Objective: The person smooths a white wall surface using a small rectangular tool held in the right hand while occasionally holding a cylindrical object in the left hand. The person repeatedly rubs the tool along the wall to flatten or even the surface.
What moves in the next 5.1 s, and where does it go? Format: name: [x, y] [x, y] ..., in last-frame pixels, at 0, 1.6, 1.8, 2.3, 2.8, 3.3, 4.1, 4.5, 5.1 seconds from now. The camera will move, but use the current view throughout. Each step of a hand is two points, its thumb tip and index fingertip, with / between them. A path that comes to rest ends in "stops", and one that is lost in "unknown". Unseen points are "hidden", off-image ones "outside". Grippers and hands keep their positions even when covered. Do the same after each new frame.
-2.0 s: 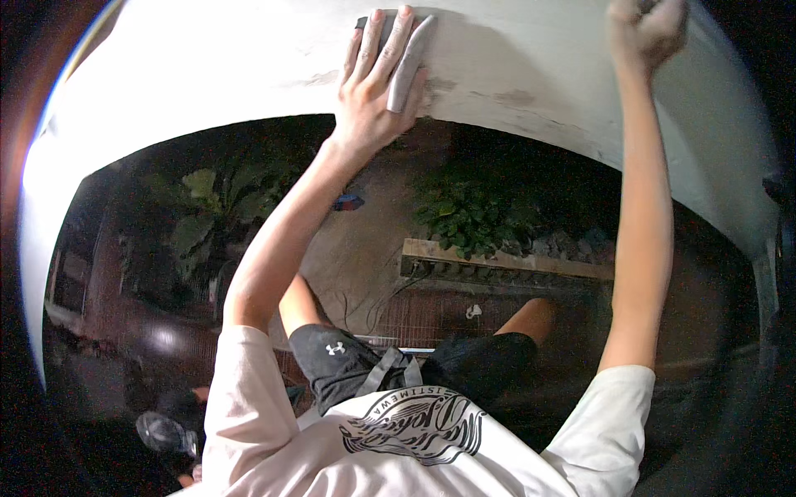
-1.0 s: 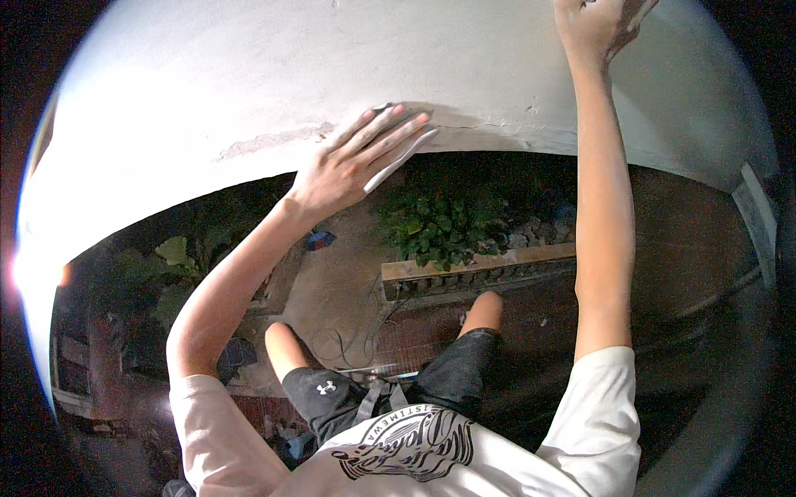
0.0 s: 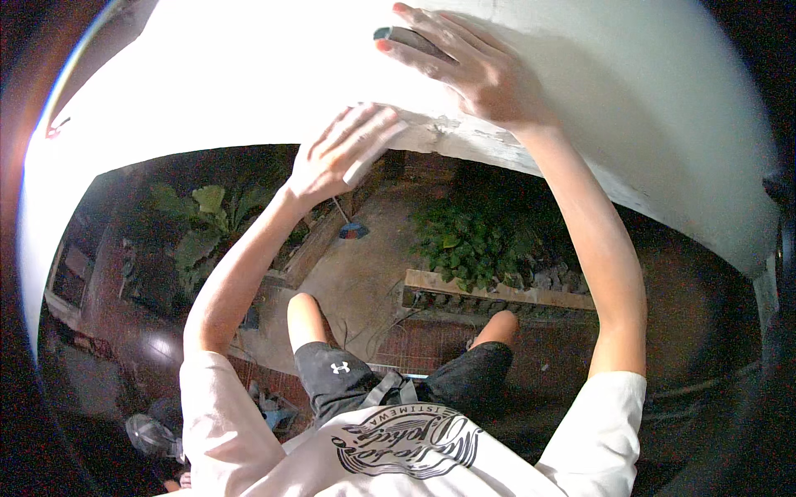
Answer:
folded gray sandpaper sheet: [371, 143] [263, 109] [321, 126] [230, 118] [204, 138] [196, 130] [181, 94] [177, 85] [170, 50]
rolled gray sandpaper tube: [410, 43] [412, 64] [413, 66] [412, 65] [412, 54] [410, 61] [420, 58] stops
left hand: [370, 148]/[390, 123] [305, 107]/[295, 90] [310, 124]/[299, 90] [260, 109]/[237, 90] [203, 124]/[190, 118] [198, 127]/[192, 123] [199, 99]/[185, 94] [203, 96]/[191, 83] [201, 46]/[183, 33]
right hand: [426, 65]/[376, 53] [445, 82]/[388, 71] [445, 88]/[392, 71] [452, 80]/[393, 71] [447, 79]/[398, 58] [446, 78]/[398, 60] [452, 80]/[410, 54] [456, 73]/[409, 49] [453, 73]/[409, 48]

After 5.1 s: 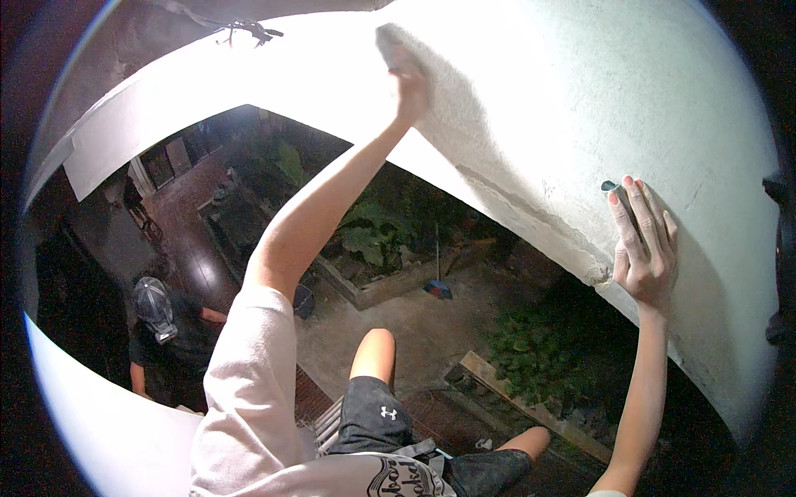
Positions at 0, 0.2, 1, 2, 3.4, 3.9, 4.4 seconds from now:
folded gray sandpaper sheet: [391, 47] [424, 19] [433, 3] [469, 250] [504, 354] [546, 291] [509, 61]
rolled gray sandpaper tube: [621, 203] [620, 204] [615, 204] [552, 311] [472, 383] [460, 389] [449, 389]
left hand: [421, 63]/[408, 39] [443, 42]/[430, 15] outside [481, 249]/[486, 219] [483, 354]/[490, 343] [483, 365]/[494, 357] [467, 361]/[474, 346]
right hand: [632, 230]/[614, 194] [633, 231]/[613, 195] [630, 238]/[609, 198] [554, 327]/[563, 300] [475, 381]/[497, 349] [526, 302]/[553, 265] [498, 84]/[498, 73]

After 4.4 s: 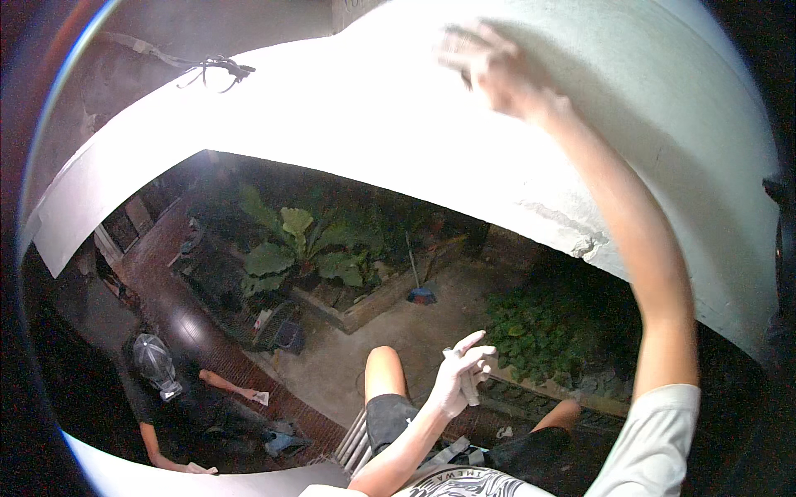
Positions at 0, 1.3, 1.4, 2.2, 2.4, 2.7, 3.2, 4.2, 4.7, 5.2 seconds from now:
folded gray sandpaper sheet: [460, 55] [454, 139] [460, 93] [572, 172] [605, 144] [603, 48] [445, 89] [511, 77] [497, 81] [496, 90]
rolled gray sandpaper tube: [466, 383] [443, 362] [444, 365] [447, 355] [446, 339] [507, 231] [515, 238] [467, 259] [369, 403] [297, 353]
left hand: [477, 351]/[479, 336] [452, 338]/[455, 343] [449, 337]/[459, 343] [445, 334]/[459, 331] [466, 319]/[465, 316] [513, 230]/[518, 187] [517, 243]/[532, 207] [460, 264]/[471, 237] [376, 394]/[374, 400] [297, 338]/[308, 334]
right hand: [454, 79]/[450, 68] [432, 144]/[420, 118] [461, 119]/[447, 90] [588, 190]/[573, 164] [591, 174]/[579, 142] [578, 98]/[570, 73] [438, 101]/[434, 88] [527, 99]/[484, 79] [518, 110]/[489, 83] [511, 115]/[485, 90]

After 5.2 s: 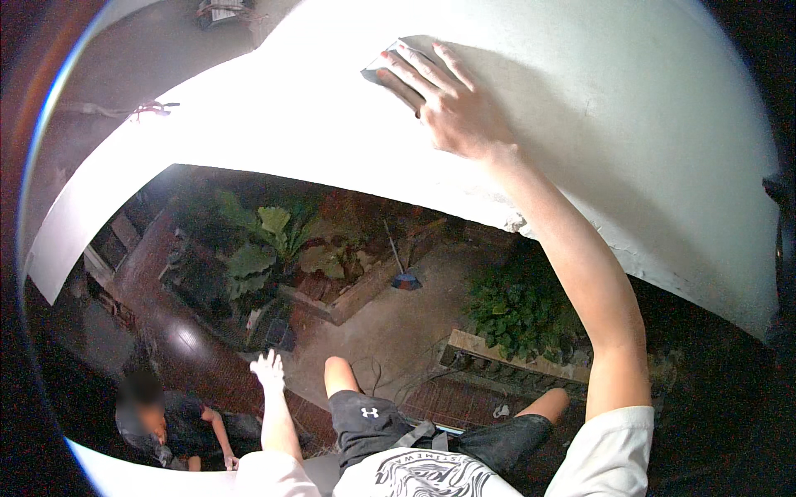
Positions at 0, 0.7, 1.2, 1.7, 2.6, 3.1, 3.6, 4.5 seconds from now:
folded gray sandpaper sheet: [394, 72] [367, 133] [422, 113] [609, 108] [516, 163] [489, 220] [484, 128] [452, 197]
rolled gray sandpaper tube: [259, 369] [458, 244] [436, 244] [348, 208] [343, 207] [397, 215] [377, 215] [343, 221]
left hand: [256, 354]/[267, 348] [449, 252]/[474, 208] [433, 246]/[455, 211] [337, 210]/[359, 168] [336, 203]/[345, 165] [389, 215]/[422, 172] [372, 216]/[390, 178] [341, 224]/[332, 182]
right hand: [422, 100]/[376, 75] [372, 151]/[349, 135] [449, 136]/[410, 118] [597, 133]/[604, 90] [524, 209]/[502, 161] [512, 236]/[479, 224] [510, 163]/[472, 138] [464, 222]/[439, 197]

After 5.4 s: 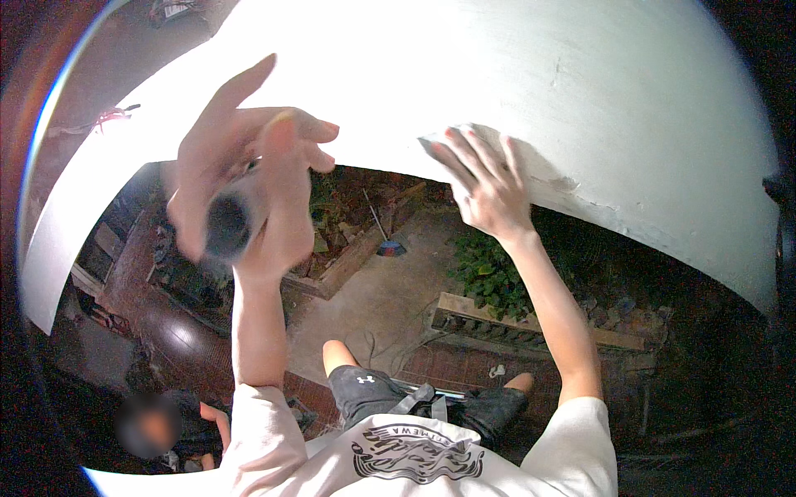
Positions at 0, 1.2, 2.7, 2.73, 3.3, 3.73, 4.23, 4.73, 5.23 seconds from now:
folded gray sandpaper sheet: [448, 153] [585, 195] [483, 187] [472, 186] [270, 168] [262, 134] [271, 76] [272, 156] [285, 84]
rolled gray sandpaper tube: [231, 224] [339, 199] [362, 262] [370, 262] [341, 276] [310, 280] [343, 268] [348, 262] [396, 228]
left hand: [293, 128]/[281, 75] [350, 179]/[356, 153] [384, 242]/[383, 225] [397, 250]/[401, 231] [357, 268]/[364, 249] [324, 266]/[335, 252] [357, 264]/[358, 228] [355, 265]/[342, 212] [398, 230]/[386, 174]
right hand: [455, 183]/[438, 151] [570, 210]/[590, 183] [479, 211]/[471, 180] [470, 209]/[459, 179] [281, 182]/[256, 164] [251, 148]/[235, 130] [281, 100]/[270, 85] [264, 113]/[247, 97] [289, 93]/[259, 81]

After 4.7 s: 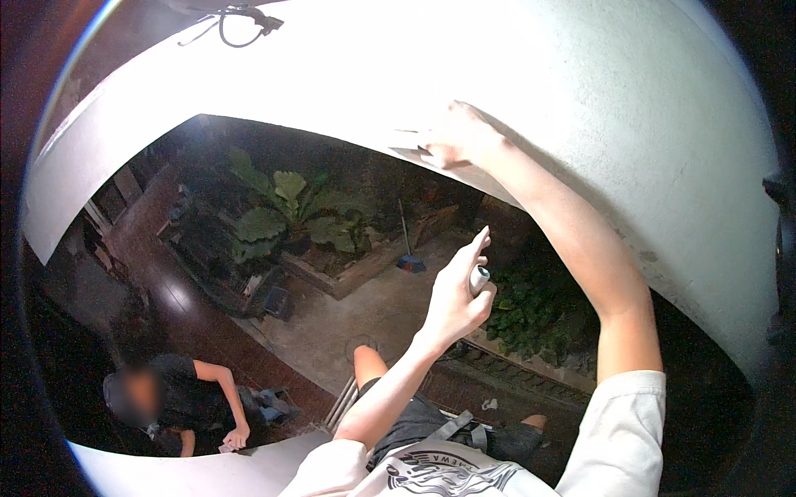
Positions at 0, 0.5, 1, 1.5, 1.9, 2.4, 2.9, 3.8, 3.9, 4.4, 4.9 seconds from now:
folded gray sandpaper sheet: [410, 142] [462, 76] [466, 162] [519, 177] [542, 201] [544, 202] [543, 201] [521, 291] [519, 301] [585, 309] [591, 326]
rolled gray sandpaper tube: [479, 278] [528, 257] [527, 251] [524, 251] [521, 248] [509, 244] [502, 233] [491, 239] [511, 246] [564, 283] [617, 324]
left hand: [482, 283]/[487, 227] [522, 258]/[538, 205] [525, 251]/[532, 206] [518, 250]/[524, 212] [514, 247]/[520, 206] [504, 238]/[506, 191] [501, 229]/[499, 179] [508, 238]/[491, 221] [518, 252]/[503, 231] [587, 329]/[591, 285] [587, 355]/[600, 322]
right hand: [418, 94]/[402, 69] [460, 87]/[434, 59] [482, 178]/[464, 157] [519, 201]/[498, 171] [558, 227]/[535, 200] [560, 230]/[539, 205] [556, 229]/[536, 199] [514, 324]/[513, 290] [518, 335]/[521, 299] [590, 344]/[596, 289] [595, 345]/[582, 318]

